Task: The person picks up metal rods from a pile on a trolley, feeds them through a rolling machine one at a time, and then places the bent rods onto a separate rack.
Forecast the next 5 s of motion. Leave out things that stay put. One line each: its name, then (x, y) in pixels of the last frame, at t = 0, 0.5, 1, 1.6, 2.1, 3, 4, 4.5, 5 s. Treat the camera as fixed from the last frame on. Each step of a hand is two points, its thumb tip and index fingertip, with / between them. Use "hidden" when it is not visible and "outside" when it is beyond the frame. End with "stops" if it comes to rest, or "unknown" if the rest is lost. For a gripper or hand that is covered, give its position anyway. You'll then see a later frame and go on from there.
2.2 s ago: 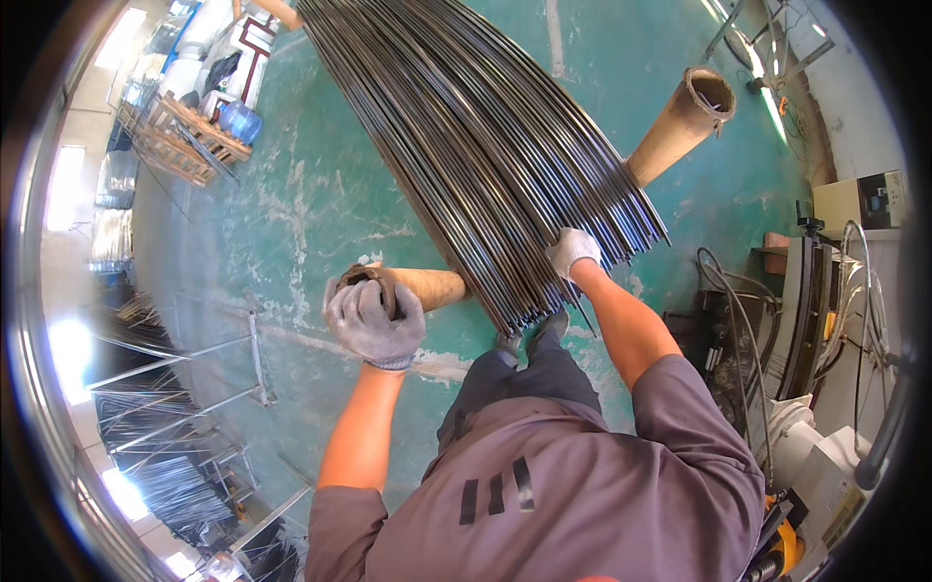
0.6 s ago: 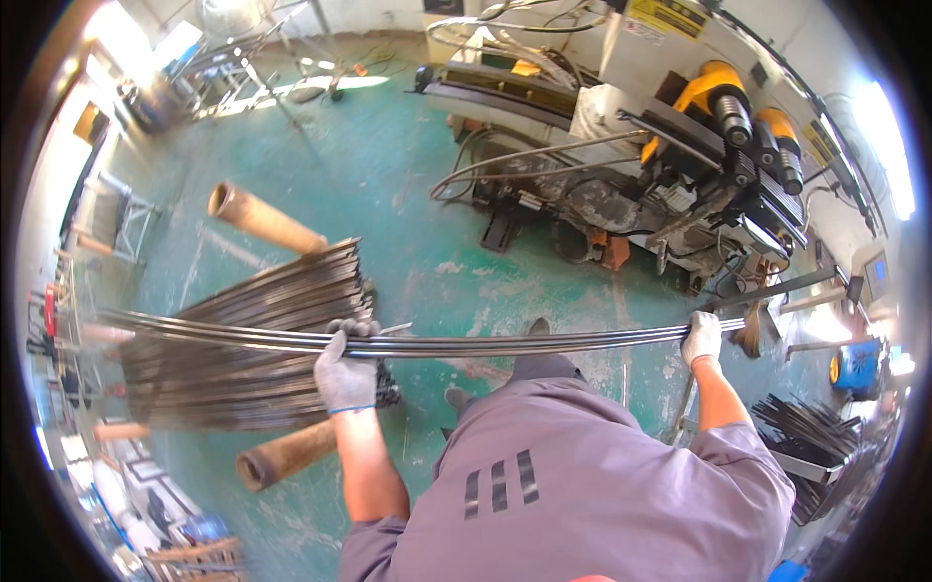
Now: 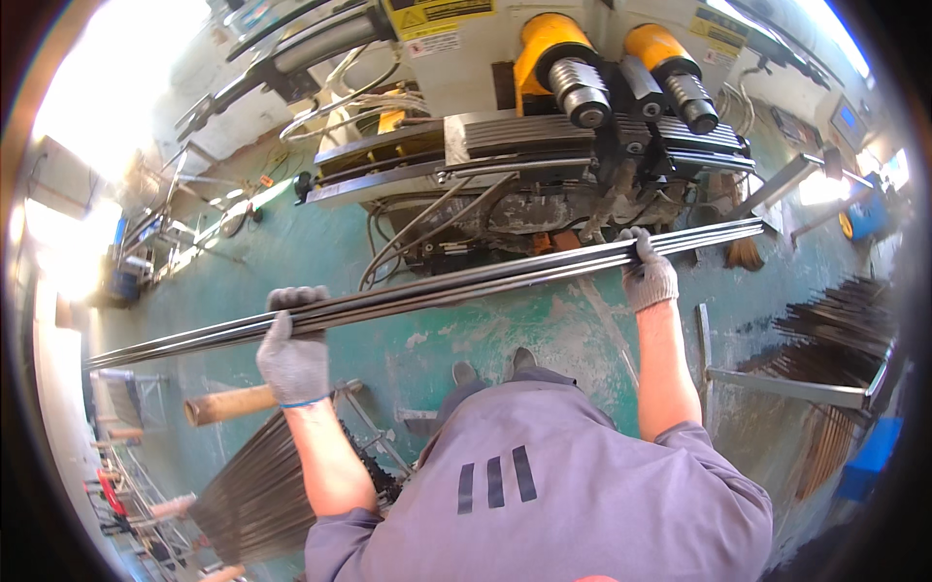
bundle of metal rods: (473, 284) (535, 148) (560, 145) (554, 134) (540, 109) (400, 110) (406, 102) (515, 108) (562, 130)
left hand: (282, 314)/(284, 293) (324, 191)/(335, 189) (364, 154)/(383, 149) (379, 156)/(394, 149) (411, 147)/(419, 146) (214, 229)/(225, 220) (233, 211)/(247, 204) (221, 224)/(240, 218) (433, 237)/(437, 229)
right hand: (644, 234)/(641, 230) (628, 134)/(625, 135) (620, 156)/(618, 154) (629, 155)/(616, 159) (631, 211)/(621, 217) (608, 323)/(609, 325) (574, 309)/(574, 316) (567, 279)/(568, 287) (616, 273)/(615, 275)

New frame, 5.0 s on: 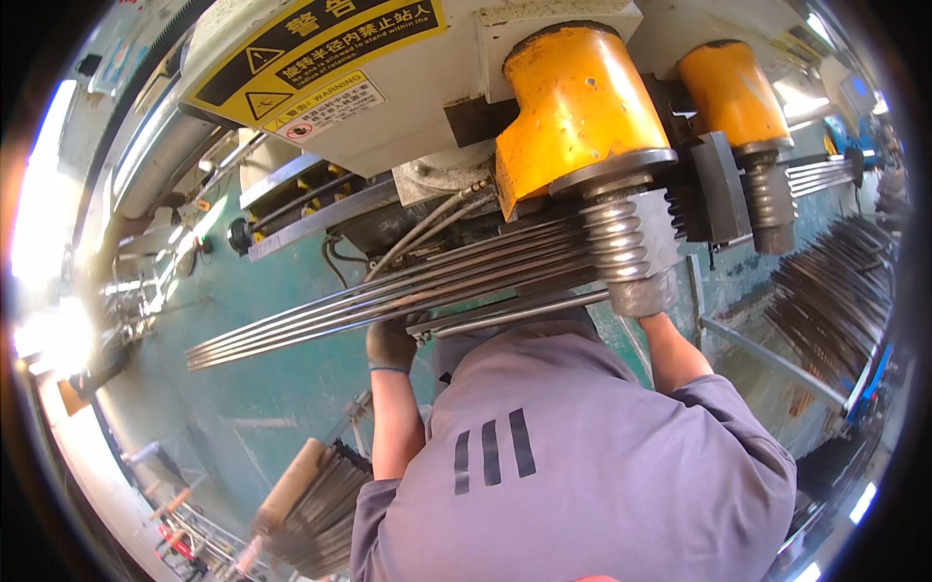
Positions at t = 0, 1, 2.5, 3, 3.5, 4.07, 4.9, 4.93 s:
bundle of metal rods: (582, 244) (582, 244) (680, 229) (649, 206) (671, 187) (680, 194) (662, 227) (663, 227)
left hand: (413, 315)/(414, 300) (369, 316)/(378, 313) unknown
right hand: (617, 281)/(615, 280) (622, 330)/(621, 332) (715, 176)/(716, 159) (702, 161)/(703, 146) (709, 150)/(695, 148) (700, 148)/(678, 139) (679, 173)/(681, 156) (677, 173)/(680, 156)

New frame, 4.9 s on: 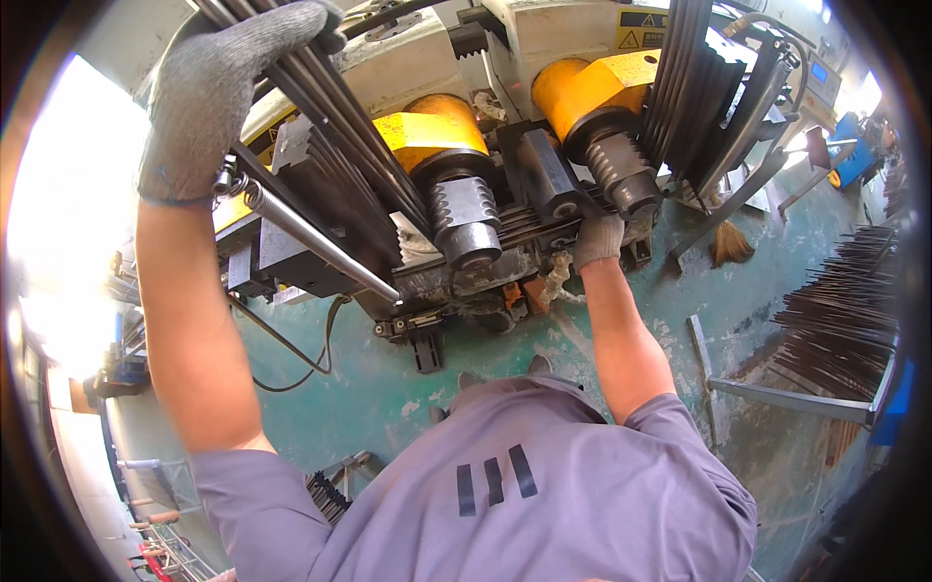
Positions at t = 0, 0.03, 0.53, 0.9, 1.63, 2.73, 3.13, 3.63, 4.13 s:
bundle of metal rods: (521, 224) (520, 224) (506, 231) (506, 233) (659, 377) hidden hidden hidden hidden
left hand: (341, 2)/outside (338, 5)/outside (305, 28)/(288, 10) (297, 19)/outside (471, 476)/(459, 420) (726, 455)/(718, 445) (601, 526)/(592, 518) outside outside
right hand: (578, 199)/(578, 184) (577, 199)/(578, 185) (567, 198)/(577, 184) (567, 196)/(574, 187) (720, 357)/(722, 354) (831, 366)/(835, 363) (727, 431)/(731, 424) (562, 451)/(563, 437) (375, 550)/(352, 528)

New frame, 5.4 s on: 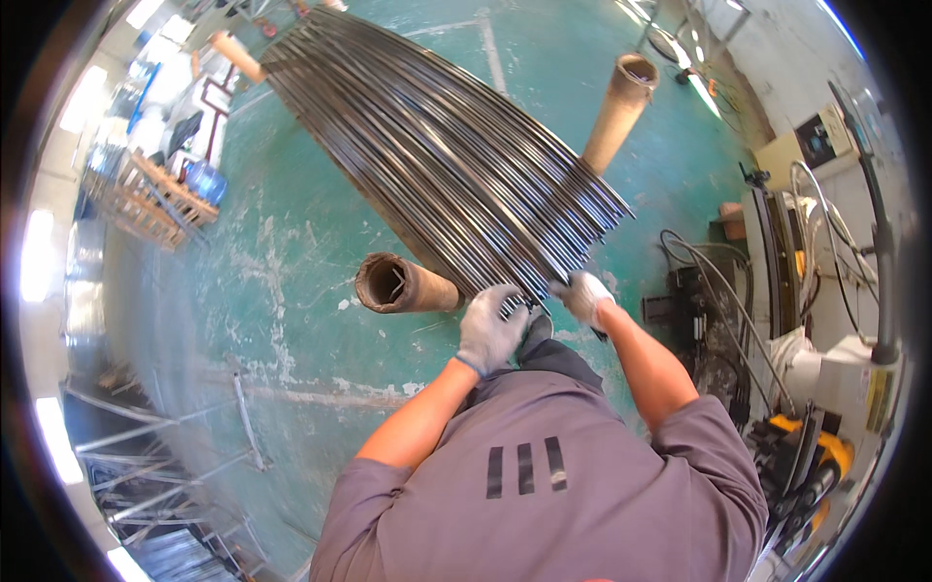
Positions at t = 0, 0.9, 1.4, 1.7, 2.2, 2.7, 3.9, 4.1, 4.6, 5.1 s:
bundle of metal rods: (444, 167) (635, 378) (773, 445) (794, 456) (807, 452) (800, 463) (822, 461) (836, 449) (849, 411) (864, 386)
left hand: (516, 304)/(513, 294) (644, 257)/(649, 254) (824, 350)/(828, 340) (826, 304)/(830, 293) (824, 292)/(824, 298) (824, 301)/(824, 312) (821, 364)/(818, 368) (823, 315)/(822, 326) (778, 131)/(780, 145) (788, 148)/(788, 158)
right hand: (553, 297)/(568, 297) (673, 532)/(677, 530) (724, 507)/(726, 500) (751, 524)/(748, 518) (783, 492)/(781, 491) (768, 487)/(770, 482) (740, 488)/(734, 483) (714, 493)/(709, 491) (657, 492)/(652, 489) (630, 483)/(627, 481)

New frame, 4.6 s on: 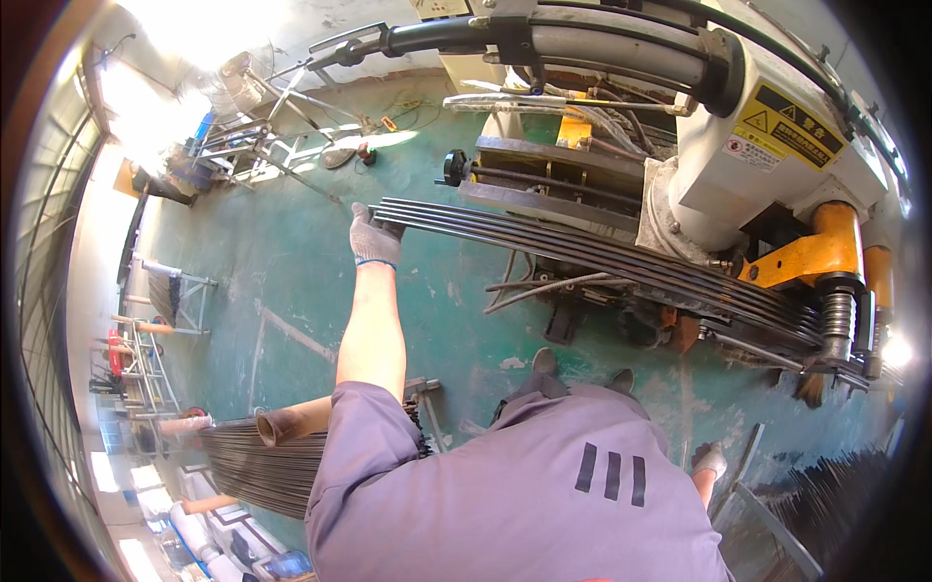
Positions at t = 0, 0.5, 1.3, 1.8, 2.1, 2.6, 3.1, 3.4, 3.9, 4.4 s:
bundle of metal rods: (757, 303) (729, 291) (799, 320) (793, 320) (793, 320) (845, 347) (846, 343) (861, 355) (844, 338) (832, 328)
left hand: (357, 205)/(378, 200) (376, 199)/(395, 193) (397, 232)/(420, 224) (635, 290)/(643, 284) (668, 309)/(669, 298) (632, 270)/(654, 263) (652, 244)/(662, 227) (722, 167)/(704, 148) unknown
right hand: (715, 441)/(709, 442) (693, 451)/(692, 449) (715, 424)/(708, 427) (747, 399)/(741, 405) (735, 416)/(729, 419) (817, 376)/(817, 370) (844, 345)/(840, 332) (851, 350)/(844, 334) (848, 323)/(849, 313) (854, 320)/(858, 315)

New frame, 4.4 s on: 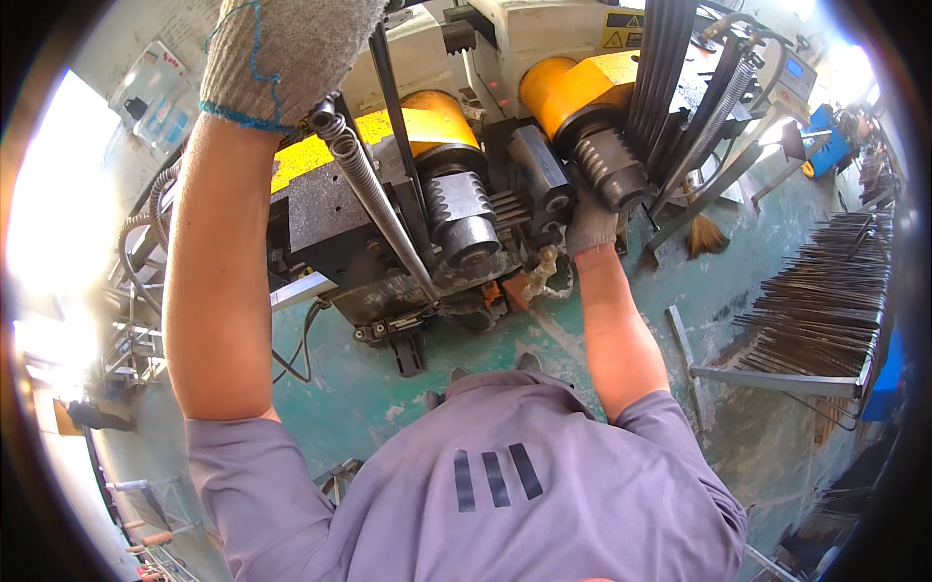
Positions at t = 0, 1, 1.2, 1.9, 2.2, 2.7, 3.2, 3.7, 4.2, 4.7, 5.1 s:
bundle of metal rods: (507, 211) (509, 210) (509, 209) (513, 220) (514, 222) (524, 225) (541, 222) (756, 397) (843, 433) (864, 310) hidden
left hand: outside outside outside outside (370, 1)/outside (320, 14)/outside (298, 15)/outside (431, 419)/(452, 400) (700, 411)/(703, 404) (767, 395)/(762, 391) (724, 424)/(719, 420)
right hand: (572, 168)/(586, 156) (574, 168)/(586, 156) (575, 169)/(585, 157) (564, 203)/(559, 185) (559, 197)/(559, 186) (556, 188)/(559, 180) (541, 195)/(548, 184) (719, 345)/(720, 342) (860, 400)/(865, 399) (882, 328)/(886, 316) (885, 328)/(882, 330)

